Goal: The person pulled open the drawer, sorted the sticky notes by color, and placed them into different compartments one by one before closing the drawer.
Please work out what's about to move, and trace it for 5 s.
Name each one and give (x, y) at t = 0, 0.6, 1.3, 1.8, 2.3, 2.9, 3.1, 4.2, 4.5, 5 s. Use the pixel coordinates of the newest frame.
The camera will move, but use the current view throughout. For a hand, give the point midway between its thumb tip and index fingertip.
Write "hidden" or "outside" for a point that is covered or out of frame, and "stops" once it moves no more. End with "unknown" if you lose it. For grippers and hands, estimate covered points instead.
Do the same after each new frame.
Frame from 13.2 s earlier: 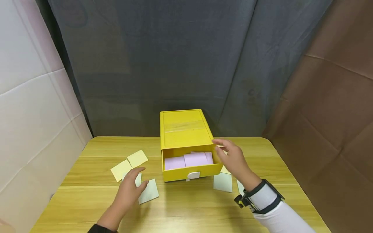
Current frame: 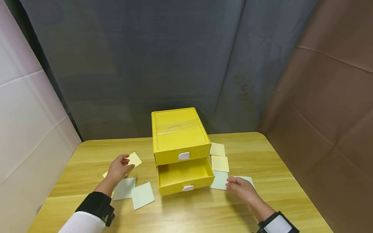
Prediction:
pale green sticky note pad: (143, 195) (143, 195) (145, 195) (145, 196) (145, 199) (143, 199) (140, 198) (158, 171) (169, 170) (177, 174)

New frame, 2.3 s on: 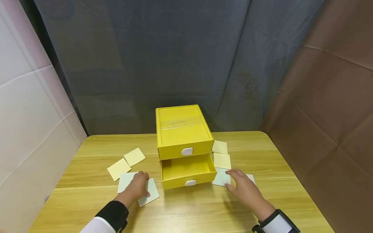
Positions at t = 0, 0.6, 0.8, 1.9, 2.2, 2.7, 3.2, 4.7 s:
pale green sticky note pad: (148, 193) (146, 193) (144, 191) (162, 165) (172, 165) (180, 169) stops
left hand: (153, 189) (149, 185) (147, 184) (161, 165) (173, 165) (182, 168) (184, 174) (183, 169)

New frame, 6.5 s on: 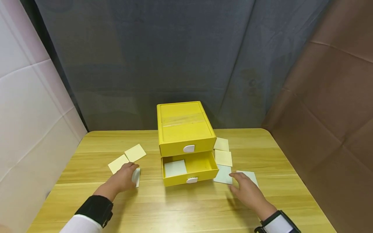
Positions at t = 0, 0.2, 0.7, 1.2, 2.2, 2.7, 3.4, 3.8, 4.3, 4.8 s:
pale green sticky note pad: (134, 178) (134, 178) (133, 180) (132, 181) (131, 183) (130, 181) (139, 166) (148, 164) (168, 162) (181, 164)
right hand: (234, 181) (234, 181) (234, 182) (234, 182) (234, 183) (234, 184) (237, 185) (238, 185) (239, 185) (241, 186)

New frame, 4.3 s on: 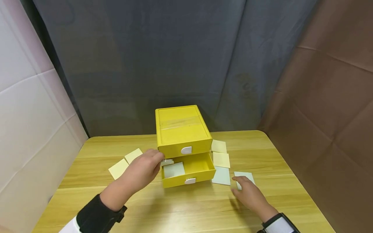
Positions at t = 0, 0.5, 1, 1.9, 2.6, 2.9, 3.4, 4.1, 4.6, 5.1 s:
pale green sticky note pad: (167, 162) (179, 165) (186, 168) (187, 168) (187, 168) (187, 167) (186, 169) (181, 168) stops
left hand: (163, 164) (180, 164) (189, 166) (192, 166) (191, 165) (191, 165) (190, 166) (160, 168) (153, 178) (152, 182)
right hand: (236, 185) (238, 185) (240, 186) (240, 184) (231, 176) (226, 175) (223, 174) stops

